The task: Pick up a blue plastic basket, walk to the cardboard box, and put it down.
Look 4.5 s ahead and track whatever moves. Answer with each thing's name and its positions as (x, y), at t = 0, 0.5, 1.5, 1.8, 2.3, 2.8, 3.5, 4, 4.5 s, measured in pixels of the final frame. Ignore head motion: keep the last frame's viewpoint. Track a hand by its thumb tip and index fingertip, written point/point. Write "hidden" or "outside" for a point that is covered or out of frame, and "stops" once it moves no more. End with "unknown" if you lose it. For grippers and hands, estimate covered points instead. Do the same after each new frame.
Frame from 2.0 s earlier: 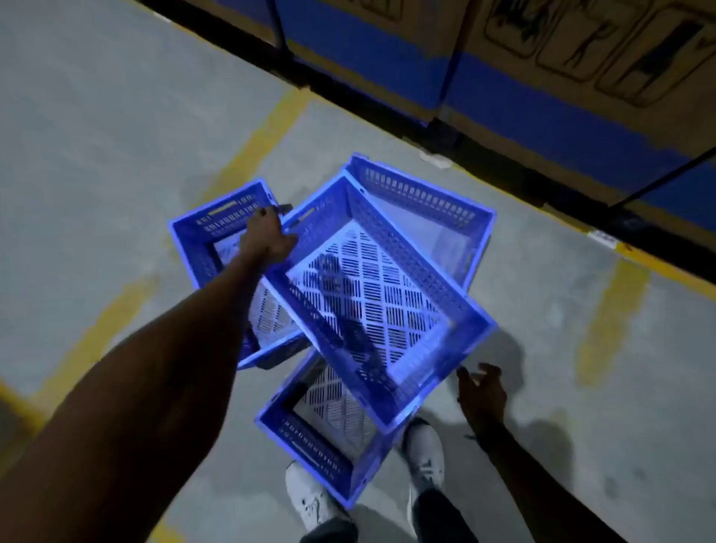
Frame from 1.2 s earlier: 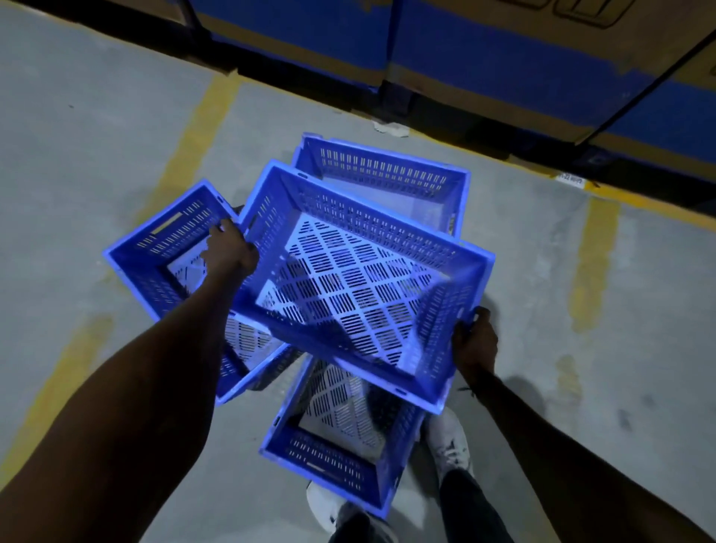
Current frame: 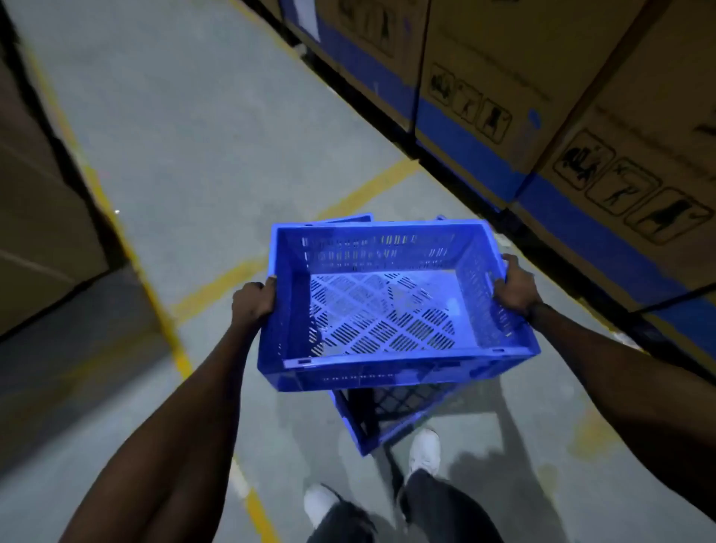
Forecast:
blue basket with blue lattice bottom: (392, 305) (302, 413) outside outside outside outside outside outside outside
left hand: (273, 276)/(270, 304) (27, 488)/(54, 534) outside outside outside outside outside outside outside
right hand: (496, 282)/(503, 261) (447, 340)/(443, 304) outside outside outside outside outside outside outside

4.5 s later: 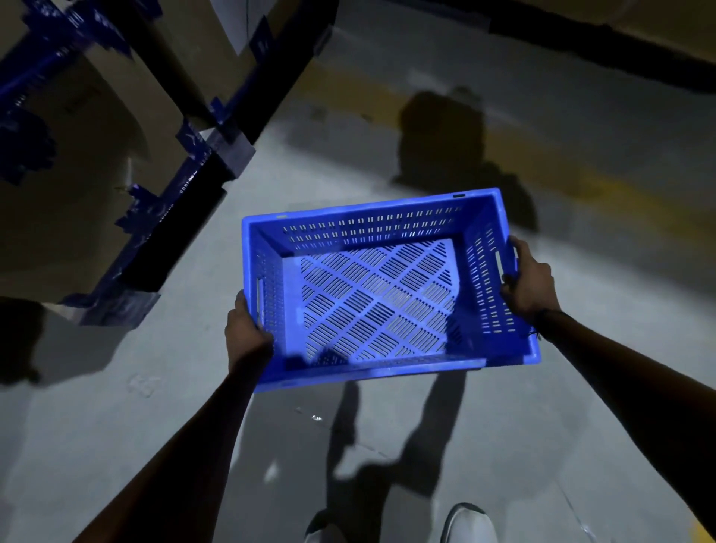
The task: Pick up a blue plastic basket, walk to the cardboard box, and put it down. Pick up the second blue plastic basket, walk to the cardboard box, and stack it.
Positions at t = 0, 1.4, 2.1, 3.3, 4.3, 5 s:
blue basket with blue lattice bottom: (383, 293) (363, 259) stops

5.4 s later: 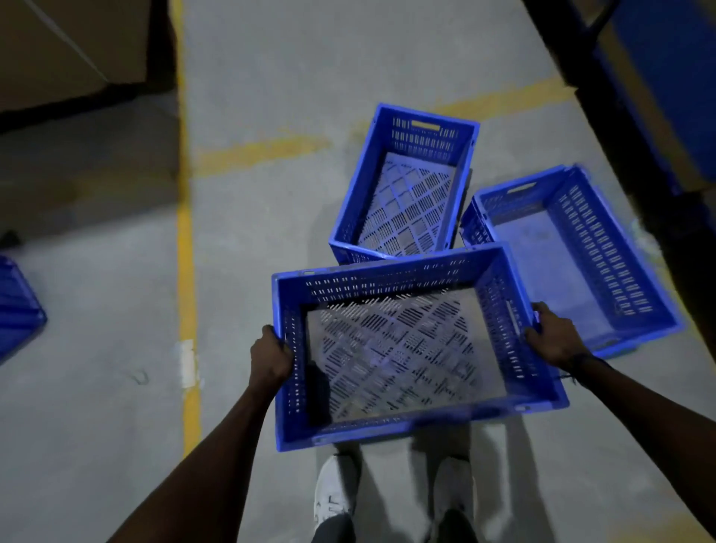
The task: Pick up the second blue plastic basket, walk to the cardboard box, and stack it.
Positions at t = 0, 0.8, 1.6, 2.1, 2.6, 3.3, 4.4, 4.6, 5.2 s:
blue basket with grey lattice bottom: (408, 349) (417, 311) outside outside outside outside outside outside outside
right hand: (525, 331)/(533, 313) outside unknown

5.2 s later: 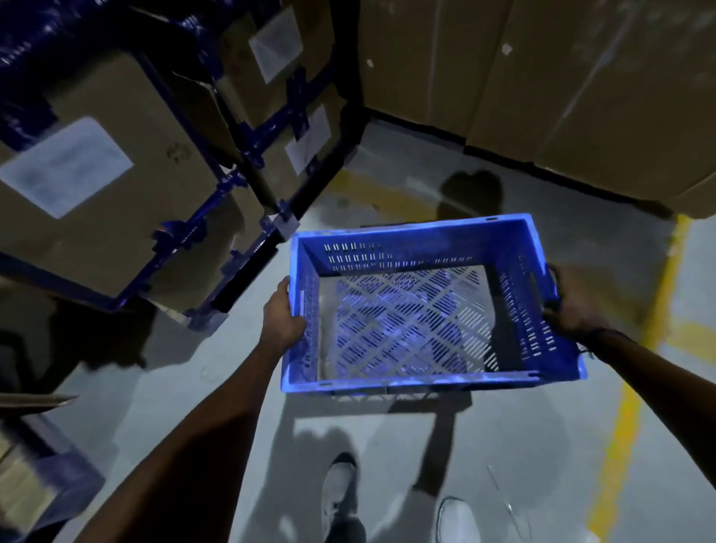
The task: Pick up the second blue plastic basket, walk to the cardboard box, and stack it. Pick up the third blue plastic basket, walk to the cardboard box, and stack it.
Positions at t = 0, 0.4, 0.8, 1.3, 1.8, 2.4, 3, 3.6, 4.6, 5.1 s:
blue basket with grey lattice bottom: (423, 308) (418, 315) (416, 309) (399, 307) (381, 306) (373, 310) (374, 313) (374, 309) (365, 301) (365, 301)
left hand: (305, 320)/(289, 281) (319, 324)/(309, 290) (319, 321)/(307, 287) (304, 317)/(293, 283) (291, 313)/(277, 281) (274, 319)/(262, 283) (286, 327)/(265, 290) (281, 328)/(262, 290) (224, 542)/(172, 460) unknown
right hand: (541, 315)/(549, 265) (519, 317)/(525, 278) (513, 309)/(519, 274) (493, 312)/(498, 275) (467, 305)/(474, 273) (448, 315)/(464, 273) (451, 311)/(465, 270) (449, 315)/(464, 270) (694, 475)/(682, 385) unknown

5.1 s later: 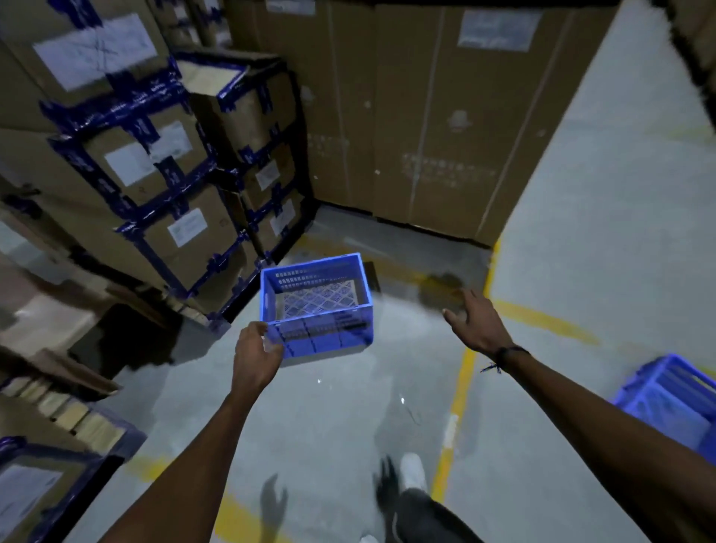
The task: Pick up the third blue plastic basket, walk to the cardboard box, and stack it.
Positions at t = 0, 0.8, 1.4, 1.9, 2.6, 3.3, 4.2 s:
left hand: (280, 343)/(269, 330) (690, 463)/(677, 435) outside outside outside outside outside
right hand: (446, 312)/(455, 297) outside outside outside outside outside outside

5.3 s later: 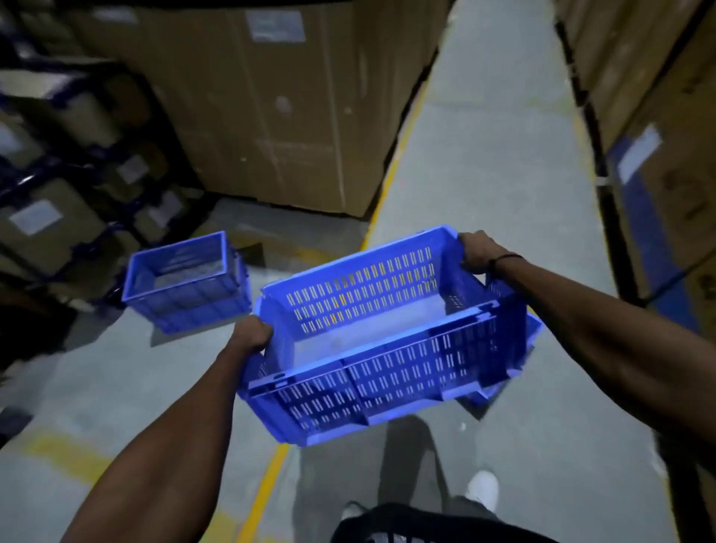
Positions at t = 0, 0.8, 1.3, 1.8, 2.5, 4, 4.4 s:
blue basket with solid bottom: (380, 336) (229, 318) (138, 298) (87, 279) (124, 242) (162, 251) (153, 253)
left hand: (270, 323)/(261, 339) (95, 336)/(90, 342) (11, 325)/(1, 331) outside (45, 246)/(42, 250) (100, 257)/(98, 258) (91, 259)/(89, 260)
right hand: (464, 264)/(465, 251) (290, 254)/(289, 239) (181, 226)/(185, 214) (139, 229)/(146, 212) (169, 207)/(174, 193) (204, 228)/(204, 214) (190, 229)/(195, 217)

